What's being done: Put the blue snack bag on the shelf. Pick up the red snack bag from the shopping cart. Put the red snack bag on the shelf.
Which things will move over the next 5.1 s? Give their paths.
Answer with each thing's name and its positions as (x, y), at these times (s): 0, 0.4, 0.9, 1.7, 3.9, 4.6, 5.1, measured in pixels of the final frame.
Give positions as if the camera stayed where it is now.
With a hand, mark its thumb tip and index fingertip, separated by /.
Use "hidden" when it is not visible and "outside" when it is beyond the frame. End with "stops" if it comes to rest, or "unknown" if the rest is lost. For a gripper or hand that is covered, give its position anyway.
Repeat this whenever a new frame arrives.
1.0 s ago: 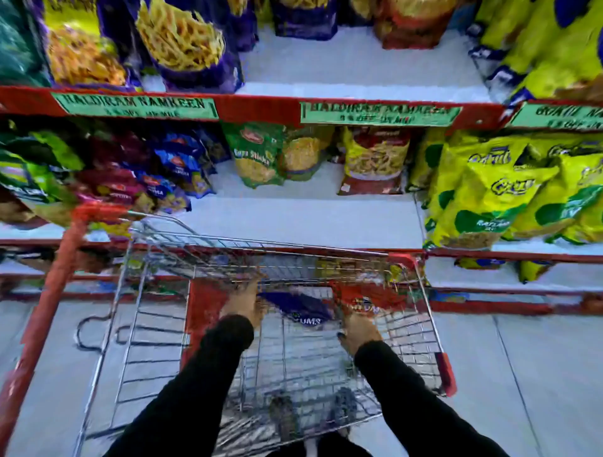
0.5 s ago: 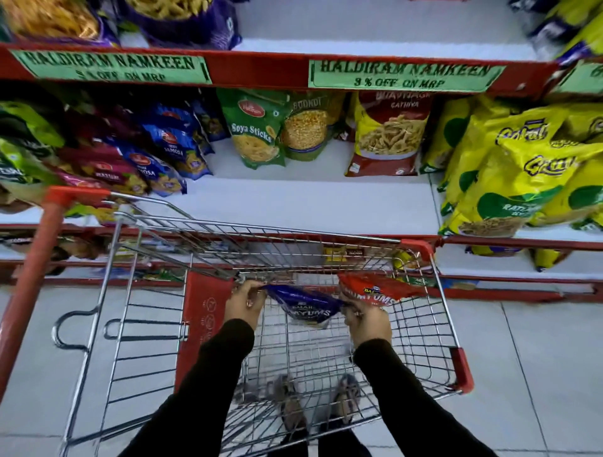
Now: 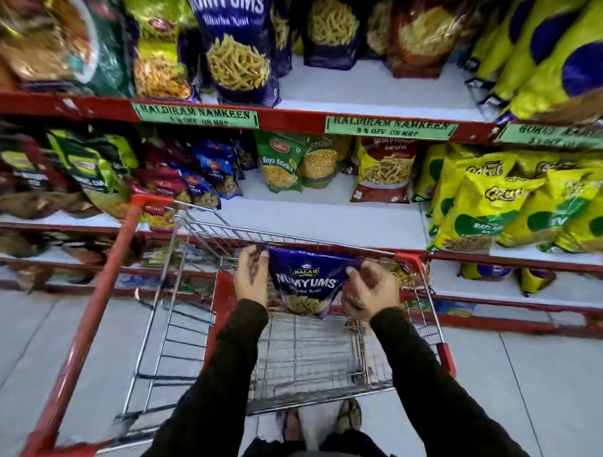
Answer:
blue Numyums snack bag: (307, 281) (328, 194) (377, 27) (344, 8) (325, 34) stops
red Numyums snack bag: (358, 294) (358, 294) hidden hidden (379, 290) (409, 273) (478, 152)
left hand: (265, 254)/(261, 251) (272, 143)/(268, 136) outside outside (340, 289)/(341, 283) (364, 251)/(363, 245) (421, 94)/(417, 86)
right hand: (348, 270)/(352, 269) (385, 166)/(389, 164) outside outside (409, 300)/(404, 296) (444, 263)/(444, 258) (540, 114)/(548, 110)

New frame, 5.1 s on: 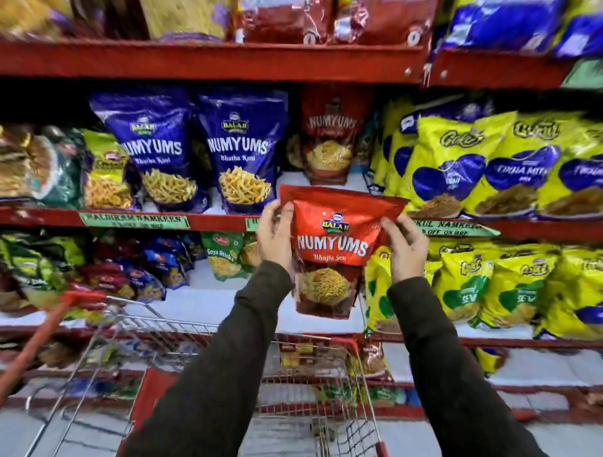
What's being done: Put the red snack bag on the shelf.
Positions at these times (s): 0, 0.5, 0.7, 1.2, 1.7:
red Numyums snack bag: (333, 251) (345, 153) (343, 148) (336, 149) (338, 156)
left hand: (290, 208)/(286, 203) (309, 100)/(310, 104) (309, 105)/(306, 109) (305, 137)/(303, 143) (302, 161)/(310, 177)
right hand: (381, 220)/(388, 217) (390, 105)/(385, 113) (380, 106)/(382, 113) (366, 130)/(360, 144) (360, 172)/(351, 175)

